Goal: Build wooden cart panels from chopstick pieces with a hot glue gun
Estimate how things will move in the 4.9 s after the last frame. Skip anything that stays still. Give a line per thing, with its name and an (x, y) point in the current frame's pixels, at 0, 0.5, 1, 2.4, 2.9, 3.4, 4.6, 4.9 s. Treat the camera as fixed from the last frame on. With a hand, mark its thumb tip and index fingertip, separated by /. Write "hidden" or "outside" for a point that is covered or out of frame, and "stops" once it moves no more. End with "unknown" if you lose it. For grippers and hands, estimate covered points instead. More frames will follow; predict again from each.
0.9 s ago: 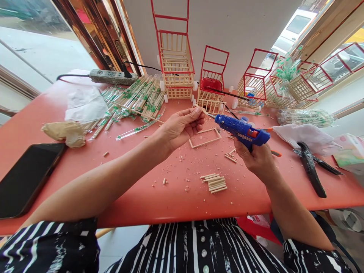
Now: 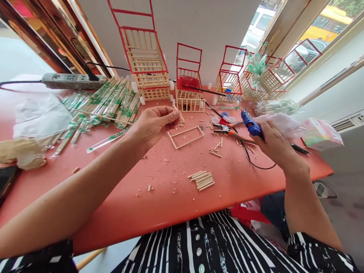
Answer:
short wooden stick: (180, 115) (183, 118) (188, 123) (195, 128) (197, 133) (199, 139) (197, 141) (200, 135)
left hand: (187, 110)/(176, 116) (191, 117)/(181, 122) (196, 121)/(187, 125) (201, 133)/(194, 136) (202, 135)/(196, 136) (205, 142)/(197, 142) (200, 144)/(197, 146) (204, 137)/(201, 140)
right hand: (251, 133)/(250, 124) (252, 137)/(251, 128) (255, 130)/(256, 120) (194, 132)/(198, 132) (197, 136)/(196, 137) (200, 149)/(197, 140) (196, 146)/(190, 140) (198, 141)/(194, 134)

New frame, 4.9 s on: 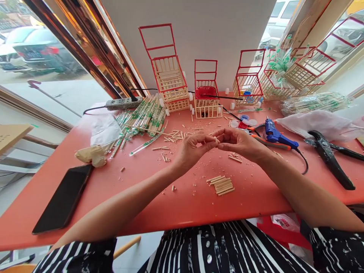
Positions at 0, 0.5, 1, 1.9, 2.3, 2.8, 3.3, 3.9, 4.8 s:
short wooden stick: (217, 140) (217, 135) (216, 136) (221, 127) (219, 130) (225, 127) (223, 128) (215, 135) (206, 145)
rectangular wooden stick frame: (204, 144) (204, 144) (204, 144) (204, 144) (206, 140) (208, 132) (210, 131) (212, 141) (215, 139)
left hand: (220, 142)/(218, 146) (198, 128)/(200, 129) (187, 137)/(185, 139) (188, 141)/(191, 144) (186, 136)/(189, 136) (195, 134)/(193, 138) (199, 130)/(197, 136) (206, 138)/(204, 144) (207, 140)/(203, 146)
right hand: (214, 147)/(211, 139) (215, 141)/(216, 134) (213, 142)/(218, 140) (218, 130)/(222, 130) (215, 133)/(219, 132) (222, 132)/(226, 130) (219, 128)/(224, 128) (210, 138)/(212, 141) (206, 142)/(209, 144)

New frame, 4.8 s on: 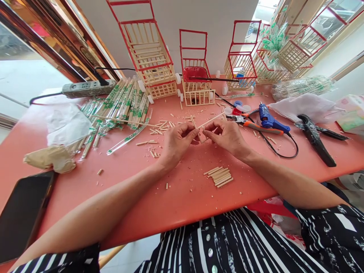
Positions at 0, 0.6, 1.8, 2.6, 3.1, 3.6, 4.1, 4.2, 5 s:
short wooden stick: (201, 135) (200, 136) (199, 135) (198, 133) (198, 134) (198, 133) (197, 134) (197, 134) (197, 126)
left hand: (203, 129)/(198, 135) (205, 129)/(198, 136) (203, 129)/(198, 135) (199, 129)/(196, 134) (203, 128)/(196, 135) (202, 127)/(196, 135) (198, 129)/(196, 135) (198, 129)/(196, 135) (196, 118)/(192, 124)
right hand: (200, 131)/(204, 133) (201, 132)/(202, 136) (201, 131)/(202, 135) (202, 131)/(199, 133) (202, 130)/(200, 134) (201, 131)/(199, 133) (199, 131)/(198, 133) (199, 130)/(198, 133) (216, 108)/(217, 123)

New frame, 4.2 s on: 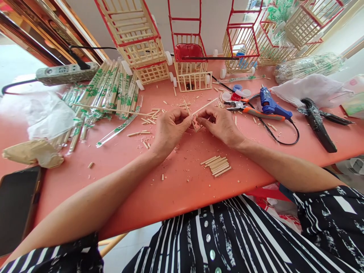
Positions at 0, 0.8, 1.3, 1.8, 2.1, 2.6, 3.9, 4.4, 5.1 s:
short wooden stick: (194, 122) (193, 112) (191, 112) (189, 112) (189, 112) (189, 111) (189, 116) (189, 117) (188, 114)
left hand: (194, 116)/(192, 123) (191, 103)/(187, 111) (200, 116)/(193, 118) (202, 117)/(192, 119) (203, 117)/(191, 119) (201, 119)/(192, 118) (192, 107)/(186, 115) (192, 108)/(187, 116) (200, 116)/(191, 122)
right hand: (195, 118)/(194, 121) (214, 91)/(214, 109) (213, 88)/(212, 108) (214, 90)/(211, 109) (212, 90)/(211, 109) (212, 90)/(211, 108) (209, 94)/(209, 111) stops

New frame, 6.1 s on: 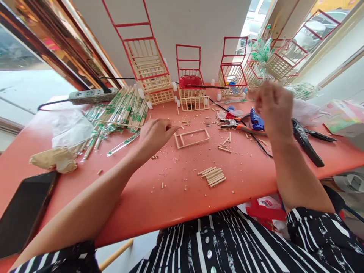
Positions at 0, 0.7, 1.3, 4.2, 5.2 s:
translucent glue stick: hidden hidden hidden (275, 65) (272, 117)
left hand: (179, 127)/(166, 135) (180, 125)/(175, 131) (180, 125)/(176, 134) (181, 126)/(178, 134) (182, 128)/(178, 135)
right hand: (259, 79)/(256, 103) (283, 57)/(269, 60) unknown

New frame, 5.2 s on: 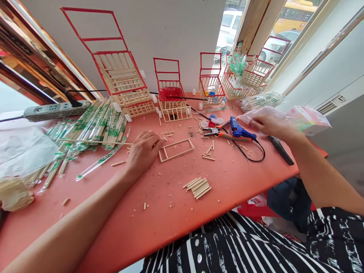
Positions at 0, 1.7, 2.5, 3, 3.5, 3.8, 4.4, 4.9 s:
blue hot glue gun: (239, 130) (226, 104) (167, 123) (169, 125) (170, 127) (172, 127) (167, 125) (165, 123)
translucent glue stick: (248, 123) hidden (185, 125) (200, 111) (223, 117) (218, 122) (214, 127) (213, 124)
left hand: (163, 139)/(160, 147) (178, 140)/(177, 140) (184, 147)/(181, 139) (180, 147)/(182, 141) (181, 146)/(183, 141) (184, 149)/(185, 144) (187, 152)/(182, 142) (183, 148)/(177, 145)
right hand: (250, 121)/(255, 127) (231, 114)/(236, 121) (170, 130)/(185, 140) (201, 115)/(203, 117) (215, 110)/(193, 121) (200, 118)/(200, 123) (196, 126)/(194, 125) (198, 124)/(195, 122)

